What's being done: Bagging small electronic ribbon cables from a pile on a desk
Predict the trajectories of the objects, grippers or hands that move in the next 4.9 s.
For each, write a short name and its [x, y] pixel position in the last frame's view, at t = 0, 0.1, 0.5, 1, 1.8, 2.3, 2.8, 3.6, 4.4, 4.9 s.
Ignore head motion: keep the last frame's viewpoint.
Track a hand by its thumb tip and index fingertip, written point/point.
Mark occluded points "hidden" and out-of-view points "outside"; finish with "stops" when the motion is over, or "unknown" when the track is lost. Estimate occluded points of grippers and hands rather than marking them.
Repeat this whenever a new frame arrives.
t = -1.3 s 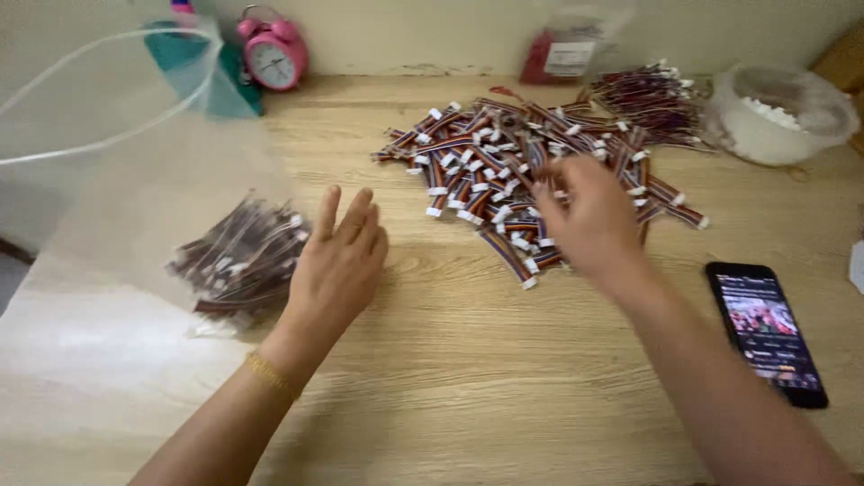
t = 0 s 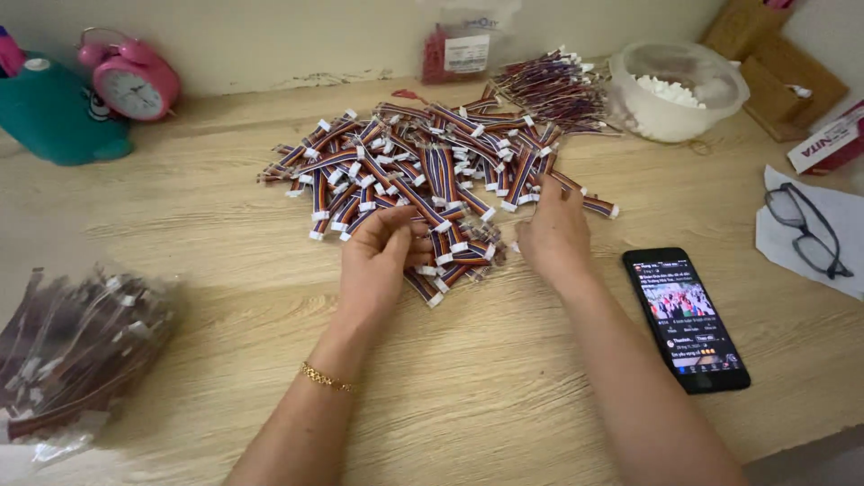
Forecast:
bunch of striped ribbon cables: hidden hidden [430, 235] [387, 235] [390, 241] [374, 244] [349, 234] [348, 236] [357, 233] [329, 238]
striped ribbon cable with white plug: [589, 200] [589, 200] [589, 200] [561, 193] [420, 233] hidden hidden hidden hidden hidden
striped ribbon cable with white plug: hidden hidden hidden hidden [424, 171] [408, 201] hidden hidden hidden hidden
pair of striped ribbon cables: hidden hidden hidden hidden hidden hidden hidden [432, 151] [375, 231] hidden
left hand: [405, 229]/[412, 212] [405, 232]/[413, 214] [447, 232]/[462, 219] [394, 209]/[415, 208] [394, 211]/[414, 207] [377, 213]/[387, 205] [346, 204]/[357, 205] [355, 205]/[360, 191] [354, 202]/[366, 191] [311, 202]/[333, 194]
right hand: [518, 233]/[541, 187] [521, 238]/[543, 177] [445, 262]/[472, 167] [551, 213]/[564, 191] [420, 223]/[430, 208] [417, 238]/[419, 225] [421, 198]/[432, 193] [422, 168]/[424, 160] [392, 215]/[379, 204] [418, 218]/[430, 201]

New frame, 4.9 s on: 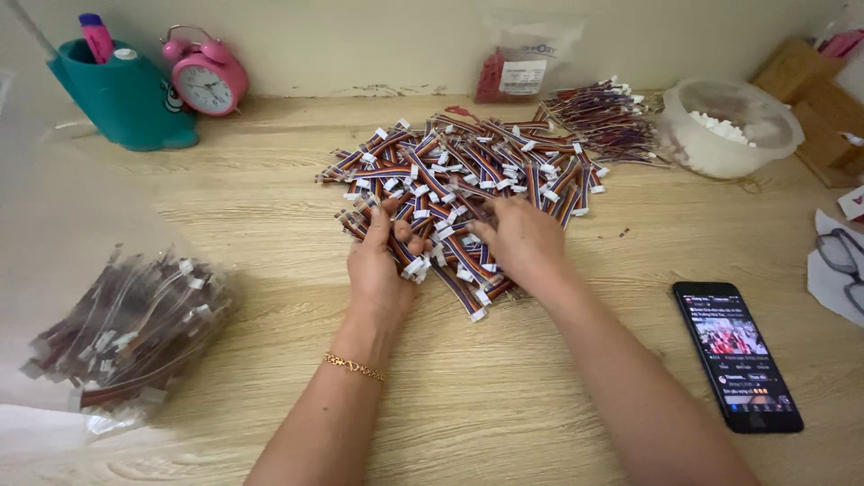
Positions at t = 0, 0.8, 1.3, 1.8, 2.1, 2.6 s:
bunch of striped ribbon cables: [387, 242] [391, 240] [389, 242] [436, 242] [429, 245] [407, 234]
small clump of striped ribbon cables: hidden [532, 185] [550, 192] [444, 220] [450, 219] hidden
left hand: [375, 206]/[394, 200] [384, 206]/[403, 201] [383, 208]/[400, 204] [463, 223]/[463, 231] [453, 222]/[442, 215] [426, 215]/[432, 218]
right hand: [475, 230]/[487, 215] [528, 206]/[534, 207] [550, 181]/[569, 152] [466, 225]/[456, 210] [463, 223]/[460, 194] [497, 204]/[501, 188]

